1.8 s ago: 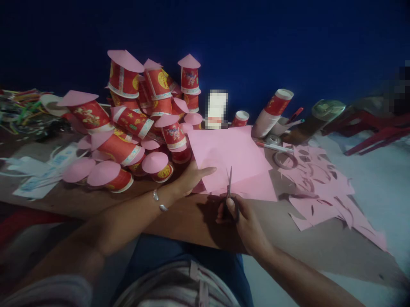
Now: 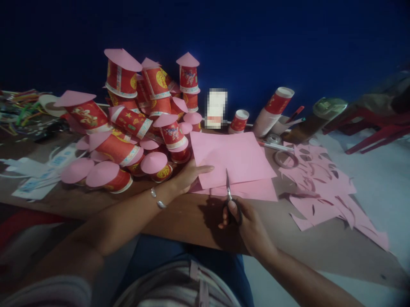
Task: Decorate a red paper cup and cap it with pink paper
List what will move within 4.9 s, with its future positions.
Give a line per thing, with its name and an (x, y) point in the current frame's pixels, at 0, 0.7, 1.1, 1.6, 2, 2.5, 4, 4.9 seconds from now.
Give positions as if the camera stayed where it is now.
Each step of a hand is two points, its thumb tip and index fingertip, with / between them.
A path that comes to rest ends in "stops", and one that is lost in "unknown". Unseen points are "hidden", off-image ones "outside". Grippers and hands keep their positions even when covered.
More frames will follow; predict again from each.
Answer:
pink paper sheet: (231, 159) (233, 160) (233, 160) (236, 166) (237, 167) (237, 169) (241, 174) (241, 172)
left hand: (219, 168)/(218, 156) (217, 169)/(219, 161) (218, 170)/(219, 161) (217, 174)/(220, 166) stops
right hand: (228, 200)/(221, 203) (230, 201)/(221, 205) (229, 200)/(221, 203) (229, 196)/(225, 210) (230, 197)/(226, 212) (231, 198)/(227, 213) (232, 200)/(225, 206) (234, 192)/(237, 214)

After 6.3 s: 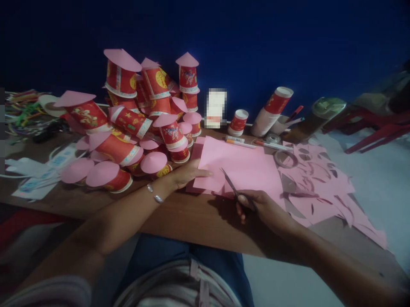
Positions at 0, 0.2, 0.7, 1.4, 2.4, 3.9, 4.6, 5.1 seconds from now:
pink paper sheet: (240, 171) (240, 172) (240, 172) (240, 172) (239, 173) (241, 182) (241, 187) (241, 188)
left hand: (216, 176)/(219, 167) (216, 176)/(218, 168) (216, 177)/(218, 169) (216, 177)/(218, 170) (215, 178)/(218, 171) (212, 182)/(219, 174) (211, 185)/(215, 179) (212, 187)/(217, 181)
right hand: (235, 193)/(240, 212) (234, 193)/(241, 213) (234, 192)/(240, 214) (234, 193)/(240, 215) (234, 195)/(241, 216) (236, 201)/(237, 213) (235, 200)/(232, 210) (236, 201)/(230, 208)

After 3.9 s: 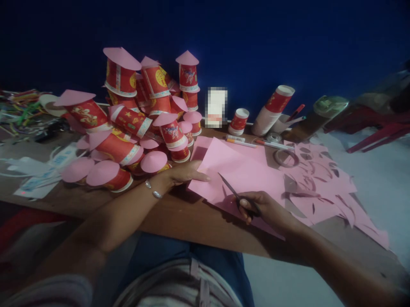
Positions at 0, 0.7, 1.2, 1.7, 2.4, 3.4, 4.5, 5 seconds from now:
scissors: (238, 197) (237, 198) (237, 198) (241, 186) (236, 186) stops
pink paper sheet: (241, 182) (241, 187) (242, 188) (250, 178) stops
left hand: (212, 182)/(219, 173) (212, 185)/(215, 178) (212, 187)/(217, 181) (215, 168)/(218, 162) (220, 169)/(218, 166) (220, 173)/(218, 166) stops
right hand: (236, 200)/(238, 212) (235, 199)/(233, 210) (236, 201)/(230, 207) (239, 188)/(235, 197) (233, 190)/(231, 194) (232, 187)/(228, 192) (233, 188)/(230, 192) (234, 189)/(233, 195)

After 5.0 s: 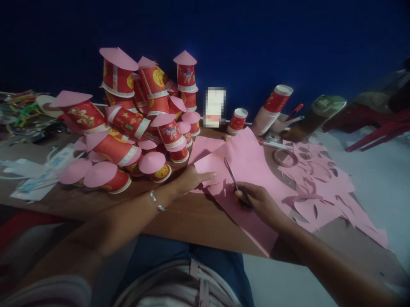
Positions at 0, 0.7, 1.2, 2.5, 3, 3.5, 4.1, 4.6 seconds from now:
pink paper sheet: (249, 180) (248, 180) (249, 182) (249, 188) stops
left hand: (219, 174)/(216, 167) (220, 174)/(218, 161) (217, 172)/(216, 169) (214, 175)/(214, 170) (212, 173)/(212, 168) (213, 170)/(208, 168) stops
right hand: (232, 189)/(232, 195) (234, 188)/(232, 195) (234, 188)/(233, 196) (231, 185)/(231, 194) (232, 185)/(235, 195) (231, 185)/(236, 195) (230, 183)/(233, 191) (229, 181)/(235, 193)

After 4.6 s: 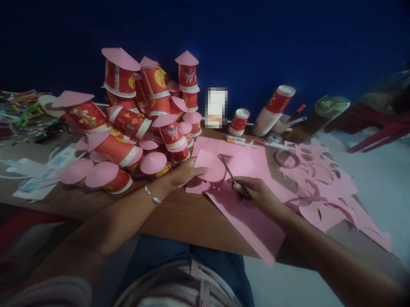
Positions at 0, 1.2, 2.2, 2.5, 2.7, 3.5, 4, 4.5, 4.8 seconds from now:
left hand: (214, 171)/(209, 168) (211, 164)/(211, 162) (210, 162)/(210, 160) (212, 164)/(211, 163) (213, 164)/(212, 163) (214, 165)/(214, 165) (214, 165)/(212, 164) (214, 167)/(213, 165) (214, 167)/(208, 168)
right hand: (231, 183)/(236, 194) (232, 188)/(229, 192) (232, 189)/(230, 194) (231, 189)/(228, 191) (231, 188)/(228, 193) (231, 190)/(230, 195) stops

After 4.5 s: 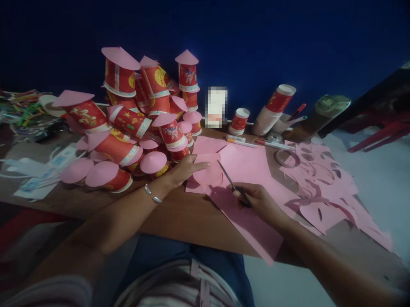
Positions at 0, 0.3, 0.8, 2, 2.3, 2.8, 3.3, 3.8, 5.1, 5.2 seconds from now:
left hand: (214, 166)/(213, 164) (214, 166)/(209, 167) (214, 167)/(209, 168) (214, 167)/(209, 168) (213, 167)/(209, 168) (213, 166)/(206, 169) (213, 167)/(205, 171) stops

